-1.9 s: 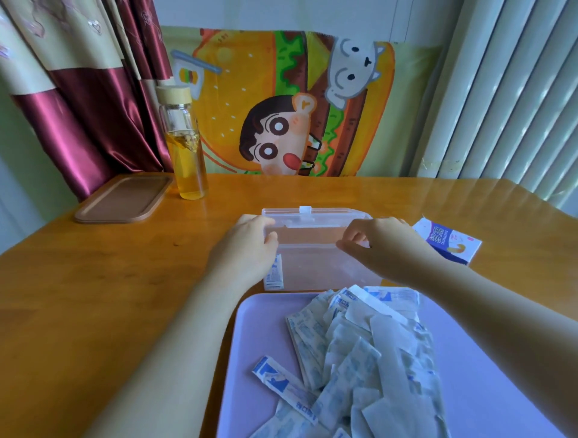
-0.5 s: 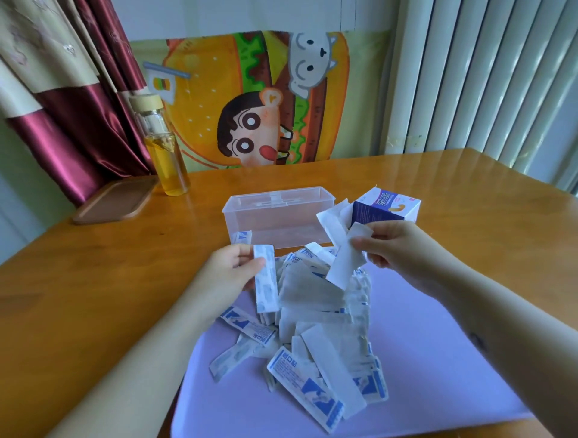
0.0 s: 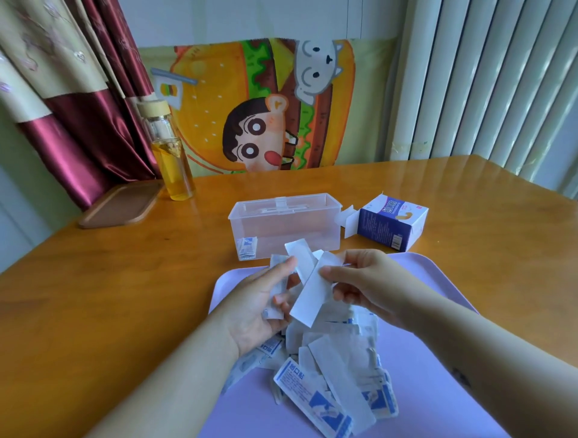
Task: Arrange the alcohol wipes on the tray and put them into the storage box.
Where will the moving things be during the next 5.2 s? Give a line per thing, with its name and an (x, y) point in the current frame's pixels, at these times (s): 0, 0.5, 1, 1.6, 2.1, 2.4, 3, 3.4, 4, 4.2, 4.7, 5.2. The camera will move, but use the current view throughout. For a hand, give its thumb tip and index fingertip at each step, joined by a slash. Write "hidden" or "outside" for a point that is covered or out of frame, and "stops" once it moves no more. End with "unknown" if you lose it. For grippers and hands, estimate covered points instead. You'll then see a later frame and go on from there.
bunch of pale wipe packets: (276, 285) (258, 262) (287, 286) (264, 286) (304, 371) (301, 369) (272, 305) (287, 304) (236, 279) (239, 268) (248, 313) (253, 307)
left hand: (300, 261)/(307, 263) (283, 260)/(275, 263) (300, 254)/(323, 255) (274, 262)/(283, 253) (317, 411)/(324, 377) (314, 399)/(313, 382) (310, 300)/(311, 291) (302, 265)/(328, 279) (254, 255)/(271, 253) (260, 275)/(268, 284) (254, 343)/(257, 323) (253, 347)/(253, 327)
right hand: (318, 271)/(316, 274) (338, 260)/(336, 259) (302, 282)/(297, 282) (343, 268)/(343, 246) (325, 358)/(320, 325) (320, 371)/(322, 342) (323, 305)/(316, 313) (312, 310)/(304, 315) (346, 297)/(345, 284) (335, 306)/(338, 283) (349, 296)/(352, 286) (335, 279)/(339, 282)

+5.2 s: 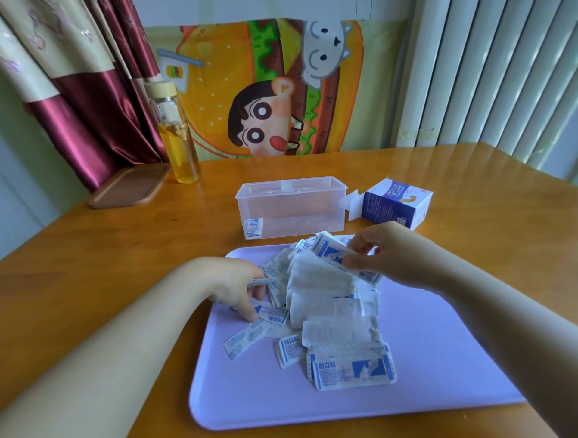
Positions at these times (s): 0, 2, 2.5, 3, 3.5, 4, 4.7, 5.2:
bunch of pale wipe packets: (259, 282) hidden hidden (178, 257) (196, 262) (189, 271) (229, 257) (272, 248)
blue and white wipe packet: (348, 260) (233, 290) (218, 308) (218, 308) (218, 308) (218, 308) (218, 308) hidden
pale patterned wipe packet: (247, 339) (247, 339) (244, 347) (229, 263) (194, 263) hidden hidden hidden
right hand: (339, 254)/(343, 258) (247, 280)/(244, 261) (260, 344)/(258, 317) (241, 269)/(245, 274) (251, 254)/(262, 246) (258, 295)/(275, 274) (280, 204)/(274, 204) (309, 233)/(305, 225)

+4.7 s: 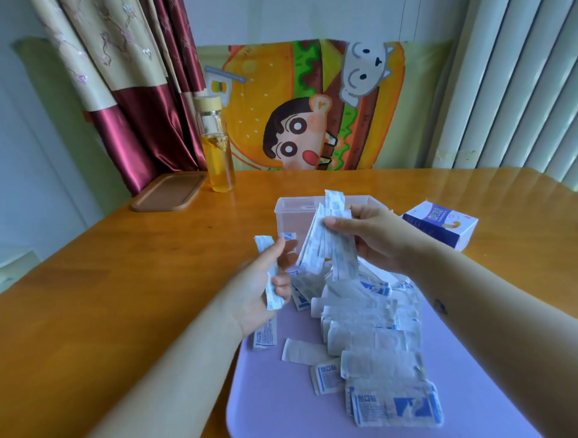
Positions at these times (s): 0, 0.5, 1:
bunch of pale wipe packets: (270, 273) (312, 267) (329, 271)
left hand: (287, 238)/(298, 244) (352, 263)/(318, 276) (353, 236)/(370, 249)
right hand: (324, 223)/(317, 222) (351, 254)/(346, 245) (361, 251)/(350, 240)

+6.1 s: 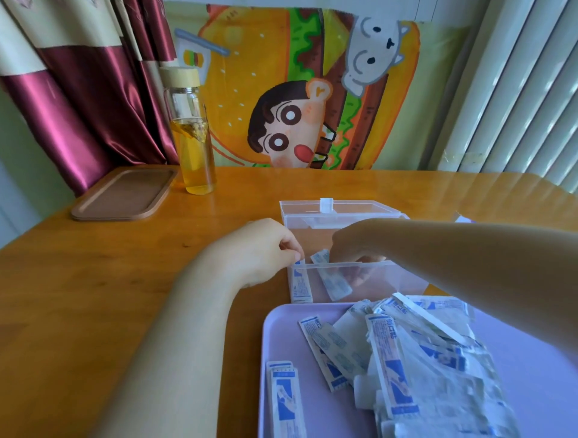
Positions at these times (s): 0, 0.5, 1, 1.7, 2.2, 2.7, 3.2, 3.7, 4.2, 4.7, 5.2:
bunch of blue-printed wipe packets: hidden hidden hidden hidden hidden hidden (407, 326) (447, 313) (482, 290) (436, 362) (480, 318)
blue and white wipe packet: (391, 363) (391, 363) (391, 363) (391, 363) (386, 360) (330, 337) (304, 396) (315, 394) (319, 400) (325, 408) (319, 361)

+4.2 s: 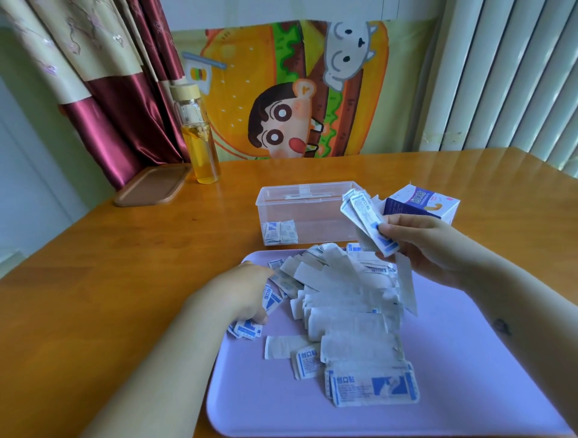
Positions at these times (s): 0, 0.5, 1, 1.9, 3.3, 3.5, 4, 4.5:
bunch of blue-printed wipe packets: (369, 220) (350, 275) (374, 242) (353, 234) (337, 256) (336, 257) (327, 255) (325, 255)
blue and white wipe packet: (269, 299) (268, 298) (264, 270) (311, 249) hidden hidden hidden hidden
pale patterned wipe packet: (406, 284) (430, 332) stops
left hand: (270, 312)/(275, 269) (271, 307)/(280, 267) (274, 282)/(276, 233) (324, 239)/(337, 235) (335, 244)/(350, 240) (339, 245)/(344, 235) (337, 239)/(347, 235) (320, 233)/(338, 233)
right hand: (377, 227)/(367, 231) (350, 293)/(349, 265) (365, 252)/(364, 265) (343, 242)/(330, 245) (330, 256)/(324, 264) (332, 259)/(322, 266) (325, 256)/(322, 266) (330, 255)/(325, 261)

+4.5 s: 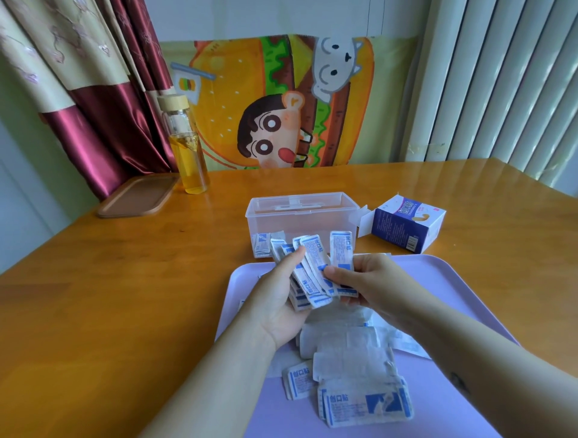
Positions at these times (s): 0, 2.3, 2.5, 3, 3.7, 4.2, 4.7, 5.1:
bunch of blue-printed wipe packets: (316, 268) (343, 261) (339, 253) (328, 222) (289, 177) (286, 169) (305, 189) (306, 237)
left hand: (311, 246)/(329, 246) (351, 259)/(361, 251) (346, 249)/(362, 244) (337, 241)/(345, 240) (288, 185)/(289, 196) (281, 178)/(281, 190) (255, 194)/(263, 194) (254, 216)/(264, 221)
right hand: (321, 268)/(317, 275) (322, 313)/(305, 238) (318, 307)/(302, 220) (325, 233)/(316, 185) (291, 166)/(289, 170) (279, 179)/(273, 182) (302, 181)/(310, 187) (309, 232)/(308, 232)

